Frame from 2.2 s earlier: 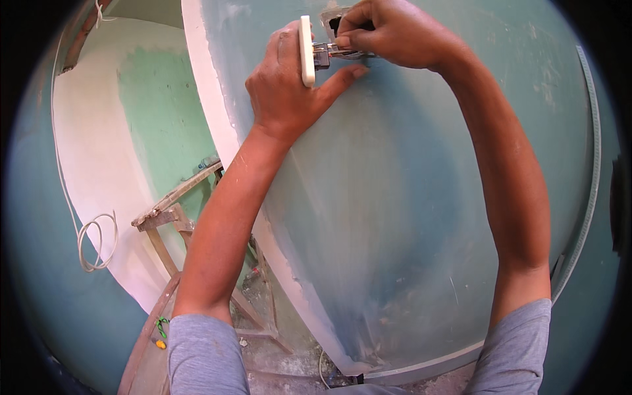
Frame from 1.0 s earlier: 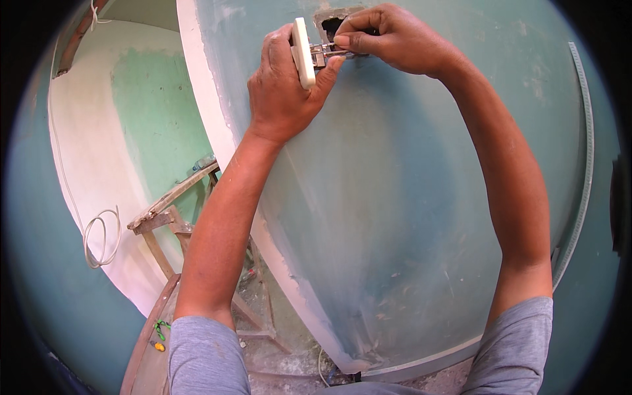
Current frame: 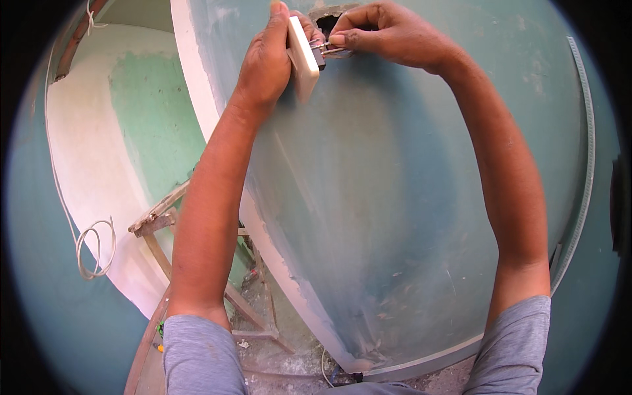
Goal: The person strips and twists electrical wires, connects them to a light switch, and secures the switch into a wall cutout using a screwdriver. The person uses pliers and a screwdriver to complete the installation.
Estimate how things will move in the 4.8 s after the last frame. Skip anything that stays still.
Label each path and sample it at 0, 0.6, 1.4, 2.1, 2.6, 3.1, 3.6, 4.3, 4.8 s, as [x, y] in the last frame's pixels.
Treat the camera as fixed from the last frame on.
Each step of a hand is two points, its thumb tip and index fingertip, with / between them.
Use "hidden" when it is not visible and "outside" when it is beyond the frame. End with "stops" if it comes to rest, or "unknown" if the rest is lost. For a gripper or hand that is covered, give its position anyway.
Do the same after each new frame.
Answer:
white light switch: [305, 58] [285, 49] [288, 52] [297, 50] [299, 55] [281, 39] [301, 50] [320, 61] [308, 58]
gray electrical wires: [335, 49] [333, 33] [329, 39] [338, 48] [341, 46] [329, 28] [344, 39] [354, 55] [344, 49]
left hand: [279, 9]/[310, 39] outside/[296, 31] outside/[287, 28] [331, 80]/[307, 39] [330, 87]/[304, 40] [337, 94]/[294, 20] [335, 96]/[304, 34] outside/[327, 40] outside/[301, 40]
right hand: [340, 39]/[343, 48] [356, 62]/[357, 57] [320, 30]/[329, 28] [336, 37]/[333, 36] [344, 35]/[339, 37] [339, 14]/[326, 15] [358, 25]/[343, 28] [362, 43]/[350, 42] [352, 35]/[346, 38]

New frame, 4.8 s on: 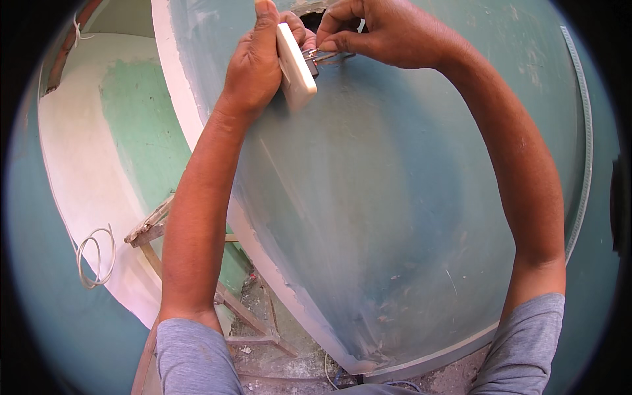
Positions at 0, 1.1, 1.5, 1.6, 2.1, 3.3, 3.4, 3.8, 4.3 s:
white light switch: [297, 65] [285, 63] [300, 72] [296, 69] [293, 64] [279, 68] [280, 67] [278, 71] [285, 50]
black electrical wire: hidden hidden hidden hidden hidden [316, 24] [322, 19] [346, 15] [310, 5]
gray electrical wires: [330, 55] [317, 56] [329, 67] [327, 64] [324, 57] [312, 41] stops
left hand: [263, 0]/[290, 48] outside/[285, 34] [277, 6]/[300, 38] [277, 6]/[301, 38] outside/[294, 28] outside/[277, 47] outside/[278, 47] [254, 4]/[280, 47] [245, 36]/[248, 31]
right hand: [337, 42]/[331, 44] [335, 39]/[326, 44] [342, 48]/[335, 48] [343, 46]/[334, 47] [338, 38]/[328, 39] [344, 12]/[345, 9] [347, 10]/[348, 7] outside [407, 205]/[390, 191]

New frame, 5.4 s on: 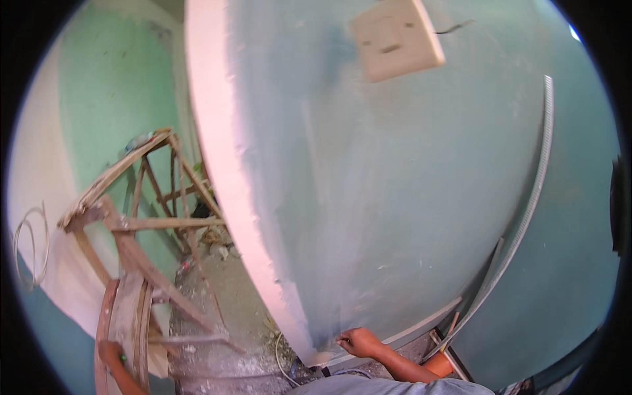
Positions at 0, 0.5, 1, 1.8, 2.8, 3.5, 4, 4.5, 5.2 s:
green-handled pliers: [122, 357] [206, 329] [450, 283] [534, 131] [512, 107] [499, 96] [479, 78] stops
black electrical wire: [453, 29] [453, 29] [453, 29] [415, 29] [419, 36] [424, 37] [425, 38] [457, 42] [462, 42]
left hand: [111, 343]/[108, 347] [179, 339]/[177, 305] [432, 292]/[447, 252] [456, 31]/[455, 24] [461, 36]/[457, 34] [455, 43]/[462, 36] [451, 46]/[461, 36] [450, 53]/[455, 34] [457, 44]/[461, 37]
right hand: [339, 343]/[339, 341] [310, 365]/[291, 316] [400, 308]/[409, 282] [500, 155]/[493, 139] [510, 108]/[500, 102] [480, 103]/[476, 101] [467, 94]/[462, 81] [469, 93]/[464, 82] [474, 94]/[470, 88]

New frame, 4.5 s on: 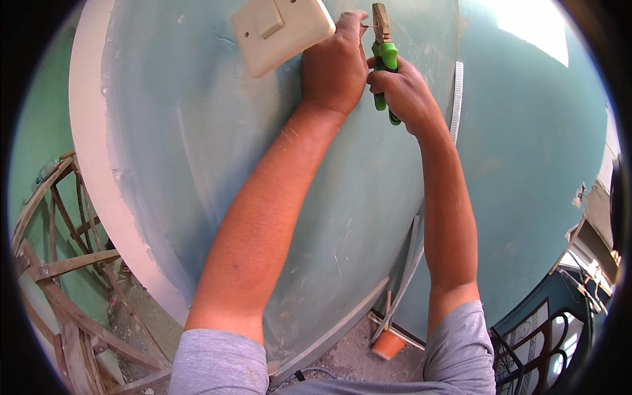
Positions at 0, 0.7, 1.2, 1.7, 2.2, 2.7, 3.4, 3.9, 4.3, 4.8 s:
white light switch: [281, 30] [281, 30] [281, 30] [281, 30] [281, 30] [281, 30] [281, 30] [281, 30] [258, 20] [245, 13]
green-handled pliers: [385, 57] [384, 58] [380, 55] [411, 200] [325, 345] [177, 394] hidden hidden hidden hidden
black electrical wire: [365, 27] [371, 26] [325, 23] [330, 23] hidden hidden [337, 17] [339, 29] [314, 18] [269, 9]
left hand: [356, 39]/[363, 20] [365, 30]/[370, 23] [366, 27]/[365, 21] [357, 43]/[352, 4] [336, 333]/[331, 329] [179, 392]/[180, 389] unknown
right hand: [374, 80]/[368, 69] [379, 80]/[375, 75] [370, 73]/[370, 76] [389, 210]/[386, 205] [328, 358]/[320, 349] outside/[176, 389] [266, 363]/[243, 354] [368, 35]/[354, 24] [341, 14]/[322, 5] [279, 11]/[270, 21]

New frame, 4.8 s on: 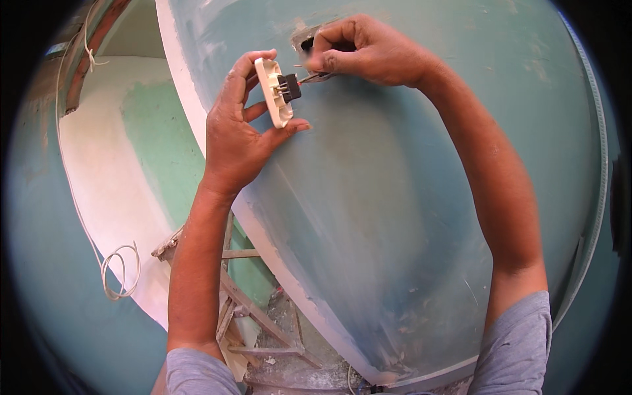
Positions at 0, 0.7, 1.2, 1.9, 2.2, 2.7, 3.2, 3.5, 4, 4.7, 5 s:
black electrical wire: [308, 65] [308, 72] [309, 73] [309, 74] [304, 78] [308, 78] [308, 77] [304, 73] [308, 77] stops
left hand: [310, 119]/[269, 49] [317, 123]/[270, 51] [316, 123]/[267, 56] [315, 124]/[273, 47] [310, 108]/[273, 52] [312, 100]/[272, 59] [313, 96]/[272, 60] [311, 97]/[270, 63] stops
right hand: [311, 67]/[319, 72] [320, 62]/[341, 62] [320, 60]/[342, 59] [319, 64]/[335, 66] [317, 68]/[333, 70] [321, 68]/[330, 73] [318, 66]/[331, 73] [317, 68]/[330, 74] [323, 66]/[331, 73] stops

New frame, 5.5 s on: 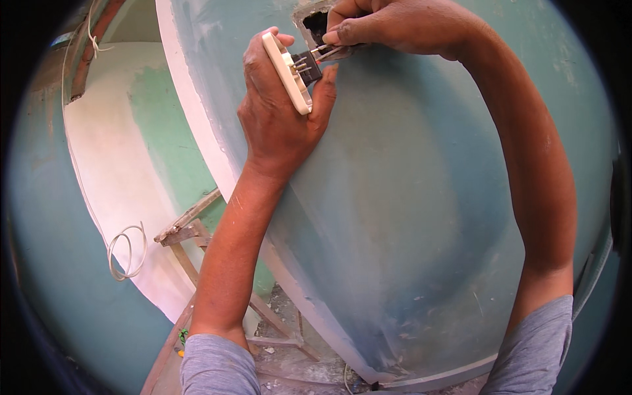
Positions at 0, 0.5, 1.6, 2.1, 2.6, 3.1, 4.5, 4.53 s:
white light switch: [289, 72] [288, 71] [301, 59] [340, 41] [399, 25] [401, 9] [352, 27] [345, 32]
left hand: [326, 70]/[278, 32] [325, 72]/[273, 30] [291, 77]/[275, 34] [381, 70]/[315, 4] [429, 62]/outside [371, 30]/outside [353, 34]/[356, 14] [352, 33]/[356, 13]
right hand: [334, 34]/[346, 45] [332, 36]/[344, 47] [379, 50]/[388, 43] [338, 7]/[361, 18] outside/[410, 6] outside outside outside

